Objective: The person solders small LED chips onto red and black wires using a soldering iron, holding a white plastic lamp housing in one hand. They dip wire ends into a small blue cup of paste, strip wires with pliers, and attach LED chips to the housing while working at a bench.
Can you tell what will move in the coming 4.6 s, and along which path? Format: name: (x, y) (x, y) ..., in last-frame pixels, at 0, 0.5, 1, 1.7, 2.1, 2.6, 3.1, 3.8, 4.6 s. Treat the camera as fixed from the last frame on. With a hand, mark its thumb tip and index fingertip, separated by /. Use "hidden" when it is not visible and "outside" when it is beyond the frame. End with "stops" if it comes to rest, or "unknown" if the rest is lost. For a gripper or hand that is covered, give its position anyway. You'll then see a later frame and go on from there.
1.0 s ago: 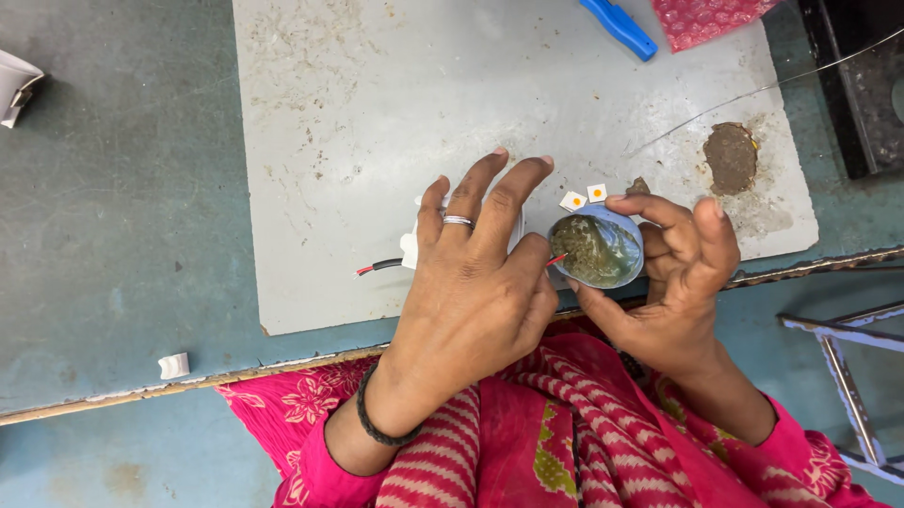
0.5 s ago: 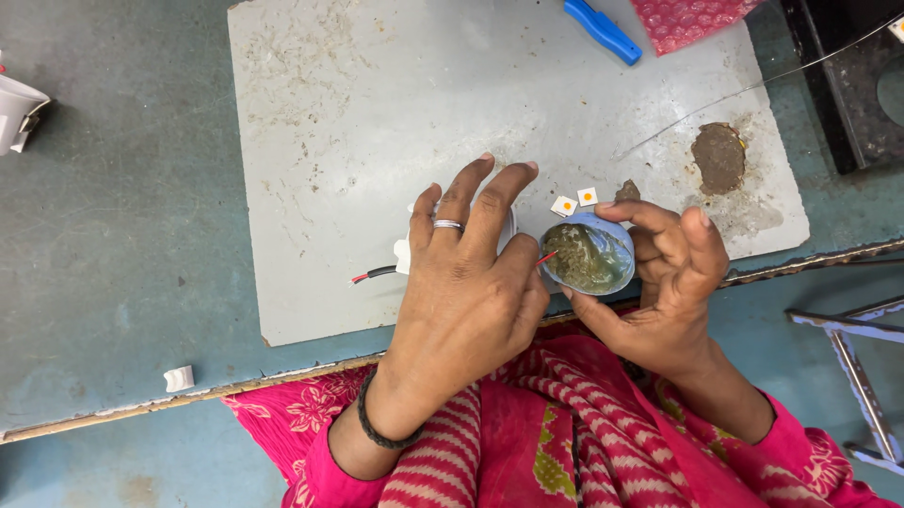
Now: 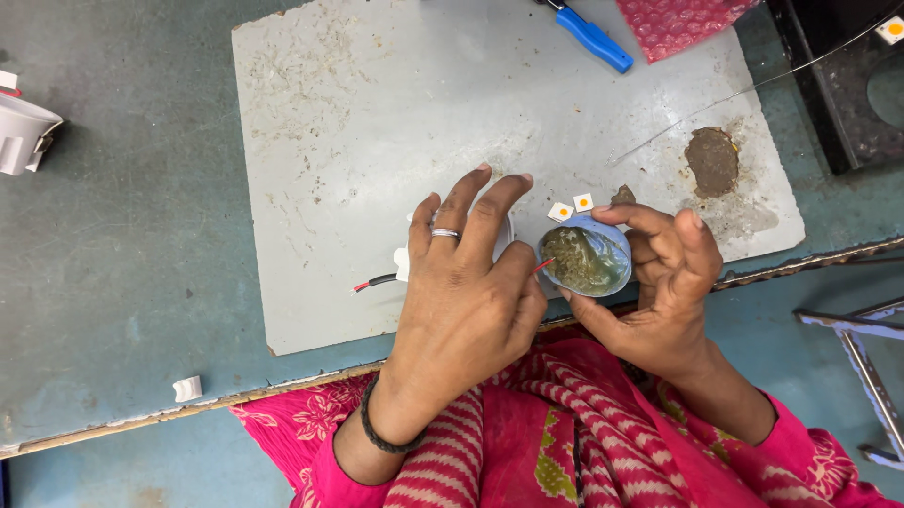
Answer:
right hand: (566, 289)/(684, 213) (572, 285)/(696, 218) (573, 284)/(696, 222) (576, 280)/(707, 214) (579, 283)/(710, 224) (577, 284)/(708, 242) (572, 285)/(697, 254) (573, 285)/(694, 249) (573, 282)/(694, 241)

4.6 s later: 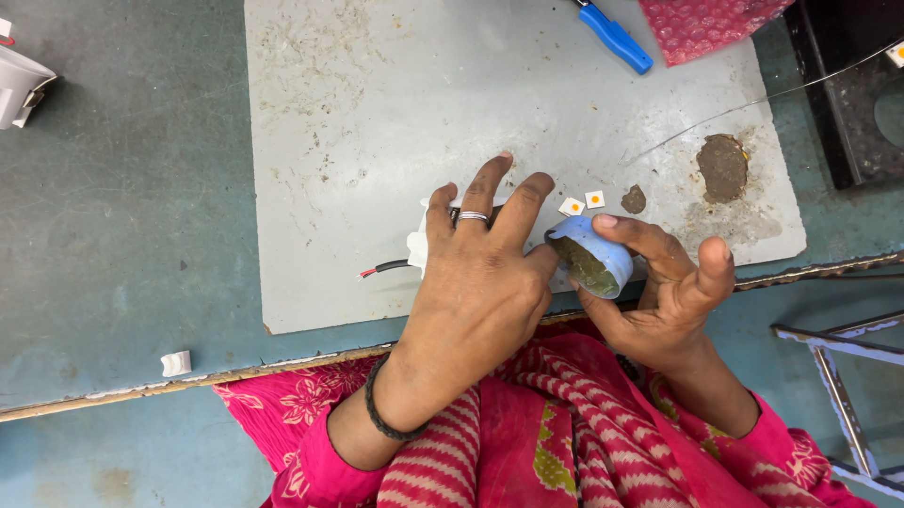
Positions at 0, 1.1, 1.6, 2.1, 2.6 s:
small blue cup of paste: (590, 255) (591, 251) (596, 244) (608, 247) (636, 240)
right hand: (578, 277)/(710, 238) (576, 280)/(708, 223) (579, 271)/(714, 214) (598, 278)/(742, 184) (621, 274)/(783, 178)

